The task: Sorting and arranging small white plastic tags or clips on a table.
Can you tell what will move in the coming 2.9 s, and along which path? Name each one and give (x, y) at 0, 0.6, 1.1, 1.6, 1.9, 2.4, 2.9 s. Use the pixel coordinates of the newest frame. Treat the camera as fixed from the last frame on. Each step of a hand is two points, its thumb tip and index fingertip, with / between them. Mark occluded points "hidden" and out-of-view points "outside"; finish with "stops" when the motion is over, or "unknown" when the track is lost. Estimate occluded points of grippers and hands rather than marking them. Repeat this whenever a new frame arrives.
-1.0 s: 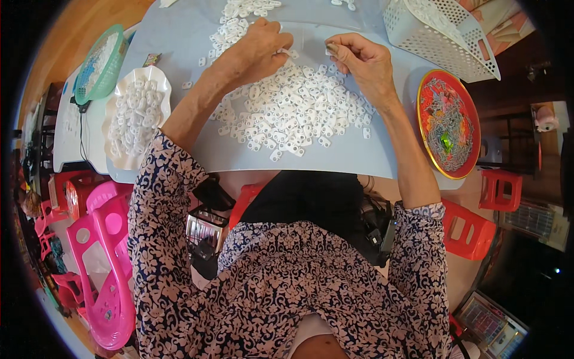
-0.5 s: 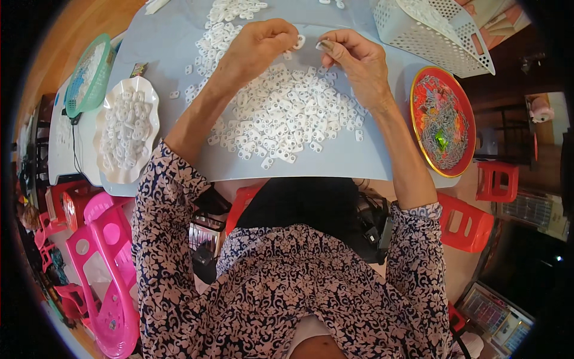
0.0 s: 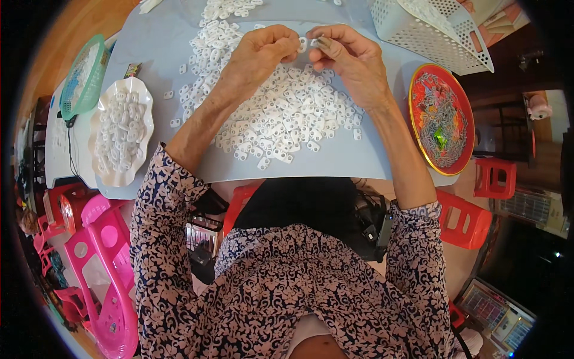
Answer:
small white plastic tag: (301, 43) (303, 42) (302, 43) (301, 43) (301, 49) (301, 57) (310, 45)
small white plastic tag: (315, 42) (315, 44) (310, 45) (302, 60) (302, 67) (303, 69) (308, 57)
left hand: (294, 42)/(301, 49) (296, 40)/(303, 42) (293, 40)/(301, 50) (291, 39)/(299, 49) (295, 45)/(298, 55) (297, 52)/(296, 62) (301, 44)/(300, 65)
right hand: (323, 41)/(313, 37) (322, 42)/(313, 38) (318, 50)/(311, 37) (310, 61)/(307, 38) (309, 67)/(303, 42) (312, 68)/(303, 47) (317, 54)/(311, 34)

